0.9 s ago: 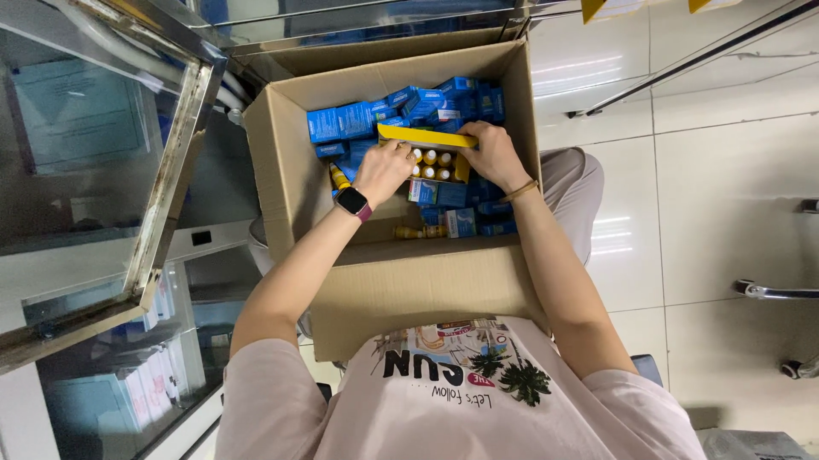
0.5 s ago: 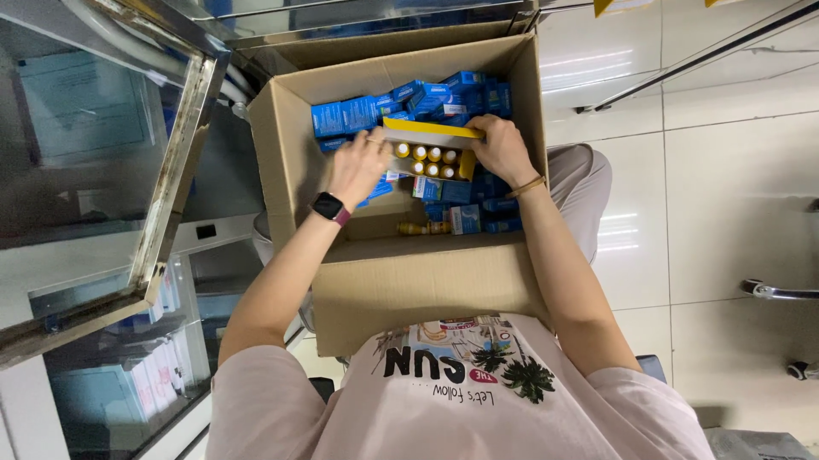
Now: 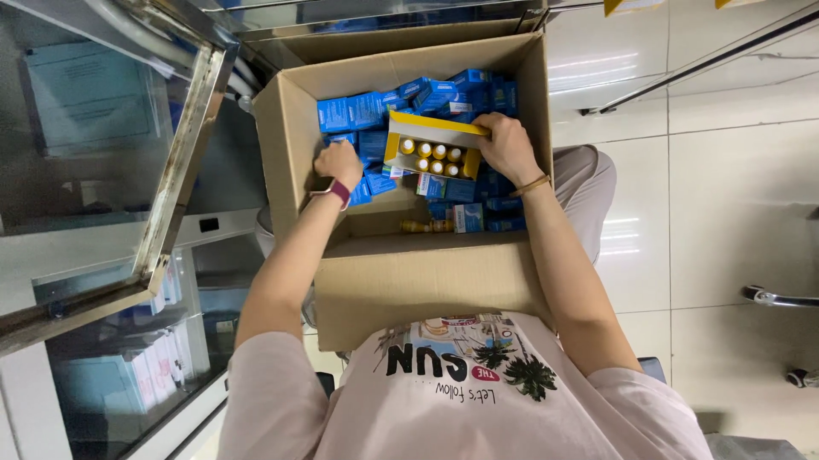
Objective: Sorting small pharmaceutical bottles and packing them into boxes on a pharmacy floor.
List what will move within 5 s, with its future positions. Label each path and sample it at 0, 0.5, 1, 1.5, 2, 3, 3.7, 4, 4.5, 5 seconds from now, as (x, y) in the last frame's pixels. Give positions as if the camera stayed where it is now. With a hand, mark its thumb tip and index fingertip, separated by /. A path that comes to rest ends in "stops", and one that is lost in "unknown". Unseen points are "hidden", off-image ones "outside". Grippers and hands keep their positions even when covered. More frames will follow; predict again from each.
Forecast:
small yellow bottle with white cap: hidden hidden (395, 175) (400, 169) (406, 163) stops
small yellow bottle with white cap: (412, 226) (412, 226) (412, 226) (412, 226) (412, 226) (408, 222) (385, 151) (419, 168) (388, 149) (391, 148)
left hand: (351, 149)/(347, 155) (346, 157)/(336, 149) (399, 187)/(403, 173) (407, 165)/(412, 151) (409, 185)/(406, 183) (403, 227)/(403, 214) (395, 165)/(385, 135) (427, 177)/(419, 157) (395, 152)/(388, 141) (393, 147)/(386, 147)

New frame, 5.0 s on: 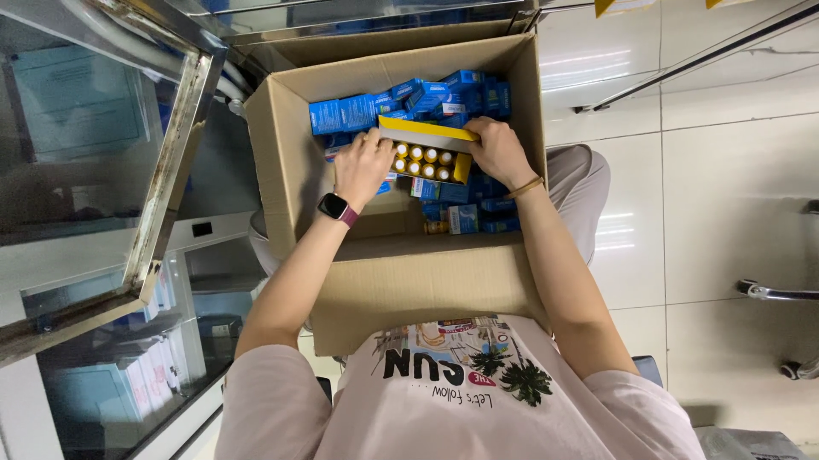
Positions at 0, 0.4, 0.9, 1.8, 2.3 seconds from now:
left hand: (389, 149)/(382, 149) (395, 228)/(394, 212) (409, 235)/(412, 226) (434, 231)/(434, 230) (388, 217)/(386, 220)

